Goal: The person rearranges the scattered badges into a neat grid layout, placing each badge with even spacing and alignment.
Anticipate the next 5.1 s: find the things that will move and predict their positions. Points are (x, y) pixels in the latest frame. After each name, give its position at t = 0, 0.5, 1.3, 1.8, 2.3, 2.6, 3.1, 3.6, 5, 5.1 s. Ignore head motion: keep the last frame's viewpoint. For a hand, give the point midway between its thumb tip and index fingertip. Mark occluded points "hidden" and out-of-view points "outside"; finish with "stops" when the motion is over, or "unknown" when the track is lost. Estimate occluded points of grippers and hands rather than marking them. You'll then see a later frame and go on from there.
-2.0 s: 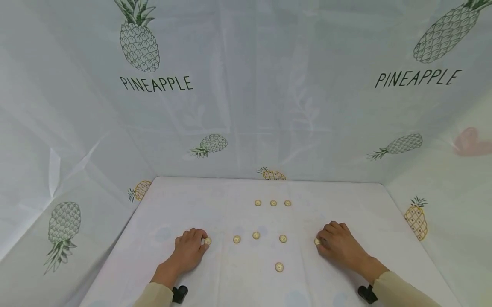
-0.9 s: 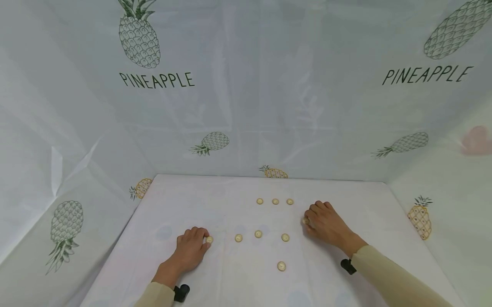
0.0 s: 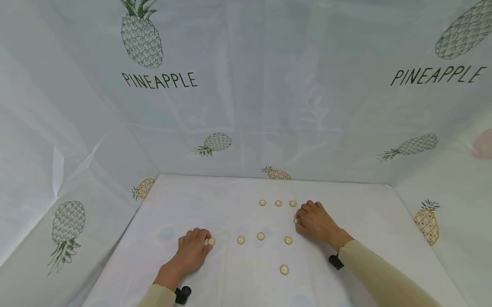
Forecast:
right hand: (302, 224) (300, 222) (300, 221) (300, 220) (299, 220) (299, 221) (299, 221) (301, 225) (291, 242) (292, 243)

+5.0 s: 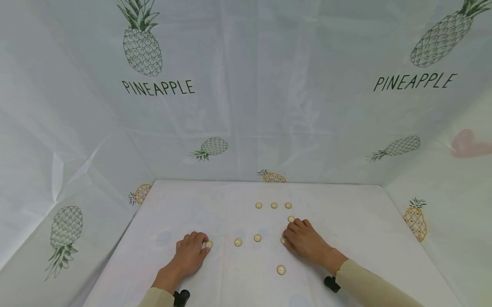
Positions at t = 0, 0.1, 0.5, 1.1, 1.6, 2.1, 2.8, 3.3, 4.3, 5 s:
round cream badge: (284, 240) (284, 240) (283, 240) (285, 238) (284, 222) (276, 218) (276, 218) (275, 218) (274, 218) hidden
right hand: (287, 243) (287, 243) (287, 244) (289, 240) (289, 224) (281, 220) (280, 220) (279, 221) (278, 221) (271, 227)

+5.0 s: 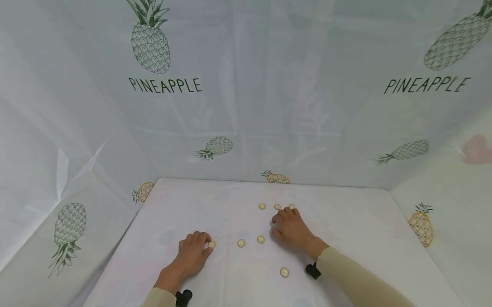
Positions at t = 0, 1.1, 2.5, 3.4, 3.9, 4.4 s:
round cream badge: (284, 272) (284, 272) (286, 265) (286, 260) (289, 236) (277, 222)
right hand: (275, 229) (291, 264) (291, 270) (291, 263) (293, 239) (282, 225)

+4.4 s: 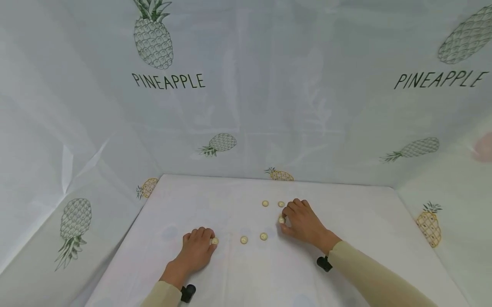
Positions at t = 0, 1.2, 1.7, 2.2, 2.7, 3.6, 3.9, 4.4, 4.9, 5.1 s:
round cream badge: (281, 220) (265, 216) stops
right hand: (286, 223) (268, 220) (268, 220) (268, 220) (269, 218) (266, 237) (266, 240) stops

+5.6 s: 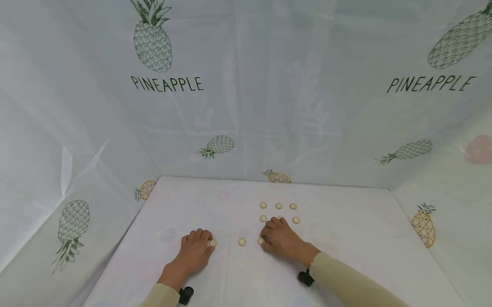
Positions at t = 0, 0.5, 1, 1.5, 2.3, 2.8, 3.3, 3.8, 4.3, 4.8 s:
round cream badge: (261, 240) (260, 239) (280, 234) (305, 236) (300, 237) stops
right hand: (263, 245) (264, 243) (285, 237) (309, 240) (304, 241) (304, 240) (303, 241) (300, 236) (261, 237) (245, 244)

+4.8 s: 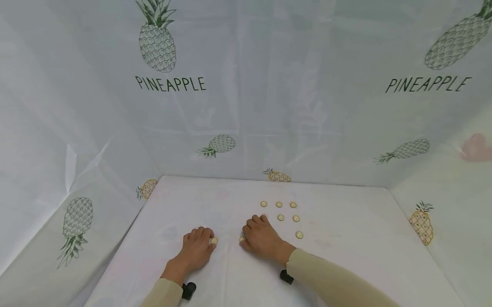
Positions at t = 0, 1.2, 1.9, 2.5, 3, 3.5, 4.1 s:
round cream badge: (242, 240) (245, 240) (249, 238) (273, 234) (287, 231) (284, 231) (283, 232)
right hand: (246, 242) (247, 244) (255, 241) (278, 237) (292, 234) (288, 234) (287, 235)

